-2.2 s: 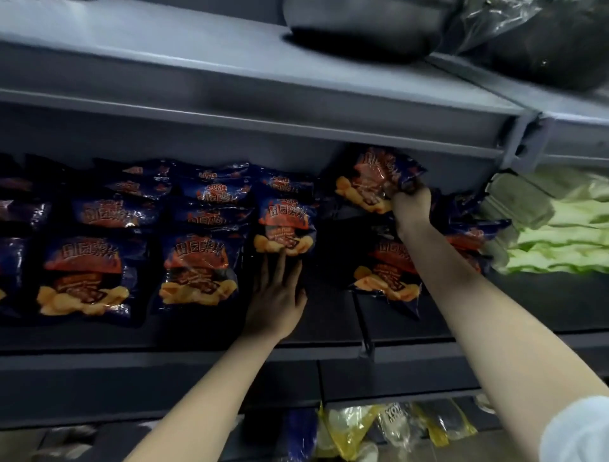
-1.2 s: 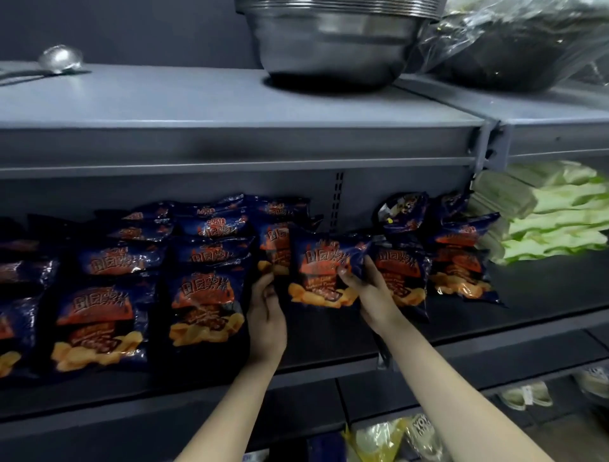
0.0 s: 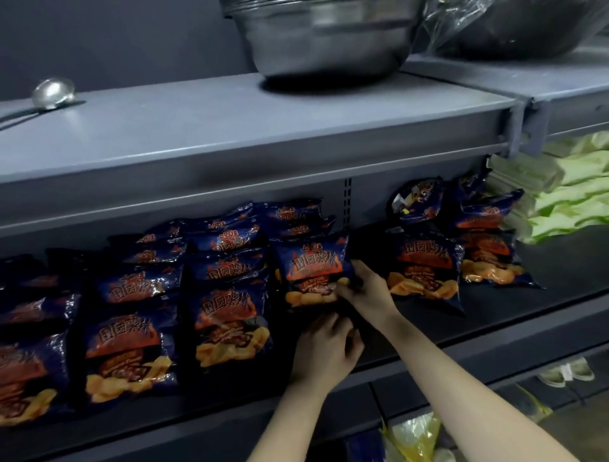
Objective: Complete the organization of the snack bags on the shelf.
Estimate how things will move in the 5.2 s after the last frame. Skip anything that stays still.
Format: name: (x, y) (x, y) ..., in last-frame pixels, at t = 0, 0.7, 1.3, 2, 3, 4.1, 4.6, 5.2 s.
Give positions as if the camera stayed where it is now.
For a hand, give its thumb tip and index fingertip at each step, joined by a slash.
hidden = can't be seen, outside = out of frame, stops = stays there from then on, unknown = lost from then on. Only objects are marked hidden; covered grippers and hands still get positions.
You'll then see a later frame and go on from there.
blue and orange chip bag: (491, 258) (491, 258) (491, 258) (527, 243) (531, 242) (288, 265) (326, 295) (323, 308)
left hand: (356, 332)/(348, 338) (349, 328)/(347, 323) (350, 327)/(346, 325) (464, 275)/(465, 269) (531, 275)/(517, 214) (283, 264)/(263, 244) (321, 302)/(280, 273) (316, 330)/(281, 299)
right hand: (331, 285)/(340, 270) (331, 294)/(346, 248) (329, 288)/(339, 253) (475, 228)/(487, 214) (537, 242)/(567, 216) (293, 270)/(302, 233) (334, 308)/(341, 267) (331, 317)/(348, 271)

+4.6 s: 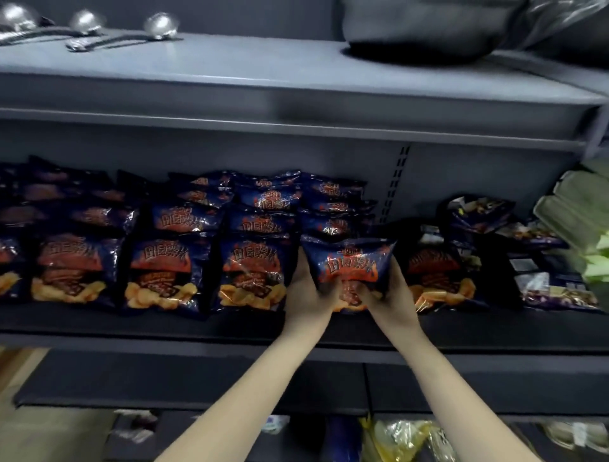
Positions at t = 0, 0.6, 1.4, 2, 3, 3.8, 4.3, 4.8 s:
blue and orange chip bag: (348, 272) (341, 285) (348, 276) (348, 292) stops
blue and orange chip bag: (552, 284) (552, 284) (552, 284) (552, 284) (574, 249) (493, 236) (451, 250) (475, 265)
left hand: (343, 275)/(310, 240) (330, 302)/(305, 265) (354, 294)/(343, 244) (498, 255)/(509, 212) (583, 267)/(536, 230) (503, 240)/(481, 224) (457, 202)/(432, 223) (456, 199)/(461, 232)
right hand: (353, 286)/(369, 250) (347, 295)/(375, 257) (369, 274)/(409, 247) (542, 245)/(575, 227) (608, 264)/(608, 255) (491, 273)/(502, 232) (507, 202)/(508, 184) (479, 240)/(459, 206)

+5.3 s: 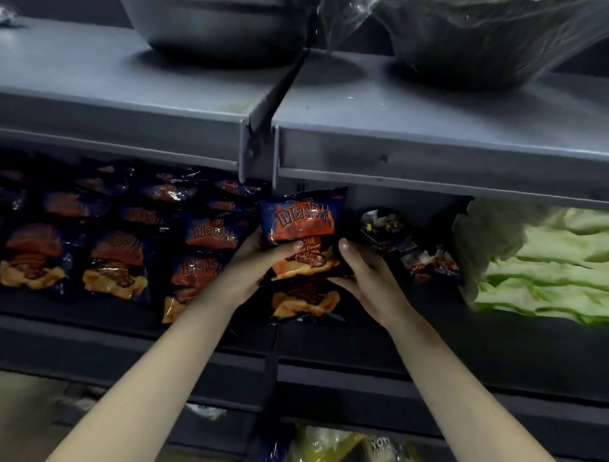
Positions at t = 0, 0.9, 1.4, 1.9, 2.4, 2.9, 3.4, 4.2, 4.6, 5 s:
blue and orange chip bag: (304, 235) (327, 220) (306, 219) (301, 222) (300, 224) (297, 221) stops
blue and orange chip bag: (304, 297) (304, 297) (304, 297) (304, 297) (304, 297) (323, 313) (287, 347) (134, 418) (118, 409) (138, 398)
left hand: (301, 244)/(293, 221) (311, 248)/(286, 222) (325, 277)/(318, 259) (327, 277)/(317, 259) (323, 290)/(307, 263) (316, 296)/(294, 266) (285, 317)/(260, 277) (168, 380)/(174, 334) (148, 374)/(160, 329) (164, 367)/(171, 324)
right hand: (337, 238)/(330, 237) (330, 226)/(330, 206) (305, 227)/(312, 217) (310, 235)/(308, 225) (313, 231)/(326, 218) (317, 249)/(314, 230) (238, 277)/(243, 247) (201, 287)/(199, 238) (212, 283)/(213, 231) (205, 285)/(213, 228)

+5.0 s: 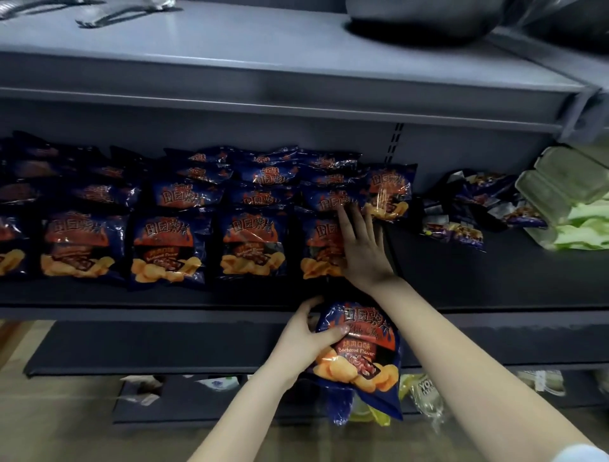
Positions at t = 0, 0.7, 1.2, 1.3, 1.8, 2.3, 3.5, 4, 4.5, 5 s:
blue and orange chip bag: (359, 351) (474, 291) (512, 266) (508, 240) (441, 207) (428, 206) (441, 211) stops
blue and orange chip bag: (450, 227) (450, 227) (450, 227) (450, 227) (450, 227) (450, 227) (447, 221) (461, 232) (505, 233) (460, 276)
left hand: (347, 327)/(327, 293) (403, 260)/(376, 226) (419, 251)/(402, 229) (417, 250)/(402, 229) (418, 287)/(411, 271) (417, 287)/(413, 278) (422, 287)/(412, 282) (418, 285)/(416, 276) (443, 256)/(438, 241) (466, 302)/(466, 290)
right hand: (336, 257)/(343, 203) (471, 248)/(470, 234) (448, 281)/(448, 261) (453, 261)/(454, 245) (411, 228)/(415, 222) (396, 226)/(411, 211) (458, 246)/(450, 235) (489, 259)/(491, 255) (578, 249)/(583, 250) (530, 261)/(527, 256)

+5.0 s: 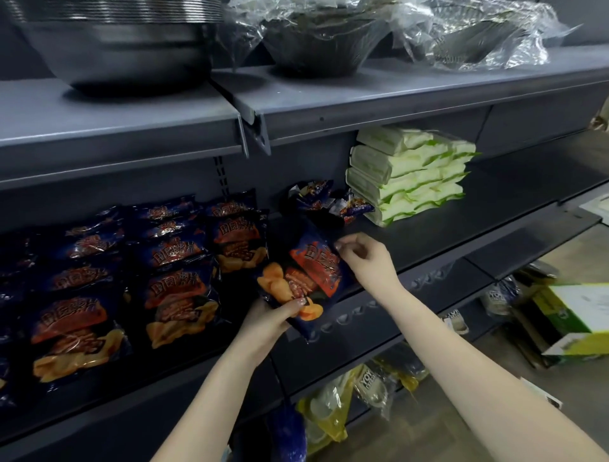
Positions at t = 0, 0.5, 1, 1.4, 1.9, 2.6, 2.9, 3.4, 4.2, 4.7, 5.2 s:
blue and orange chip bag: (304, 278) (281, 263) (258, 256) (250, 253) (245, 254) (245, 254) (249, 239) stops
blue and orange chip bag: (349, 205) (349, 205) (349, 205) (349, 205) (349, 205) (349, 205) (349, 205) (353, 204) (360, 212) (355, 217) (279, 258)
left hand: (305, 302)/(302, 291) (288, 284)/(282, 271) (253, 309)/(256, 292) (255, 324)/(257, 318) (253, 326)/(256, 322) (257, 323)/(264, 309) (289, 308)/(300, 299) (339, 235)/(333, 220) (337, 212)/(336, 207) (320, 192)/(325, 191) (223, 236)/(232, 243)
right hand: (341, 247)/(334, 244) (289, 274)/(297, 254) (268, 267)/(280, 234) (258, 267)/(277, 220) (255, 283)/(238, 247) (254, 283)/(252, 233) (309, 277)/(313, 235) (358, 221)/(356, 204) (367, 224)/(371, 192) (355, 217)/(353, 195) (281, 254)/(273, 234)

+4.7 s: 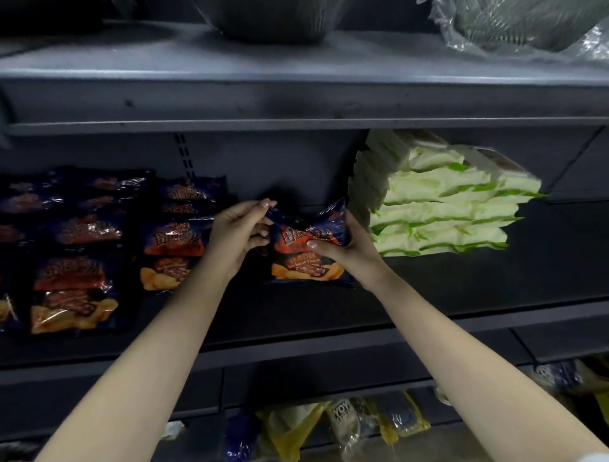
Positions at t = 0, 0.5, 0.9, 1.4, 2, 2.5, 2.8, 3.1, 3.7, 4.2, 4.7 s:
blue and orange chip bag: (306, 246) (190, 273) (175, 280) (179, 279) (174, 280) (173, 285) stops
blue and orange chip bag: (267, 209) (267, 209) (267, 209) (267, 209) (267, 209) (267, 209) (267, 209) (281, 237) (263, 211) outside outside
left hand: (267, 203)/(274, 203) (119, 232)/(126, 243) (157, 296)/(150, 260) (169, 336)/(172, 283) (162, 323)/(169, 286) (255, 239)/(253, 196) (285, 265)/(288, 213) (293, 259)/(292, 222) (244, 185)/(247, 194) (11, 284)/(6, 262) outside
right hand: (309, 246)/(317, 216) (199, 268)/(207, 240) (176, 278)/(209, 240) (183, 273)/(231, 239) (212, 262)/(242, 240) (301, 213)/(307, 197) (317, 247)/(322, 232) (321, 254)/(325, 240) (293, 198)/(312, 187) (39, 291)/(56, 275) outside

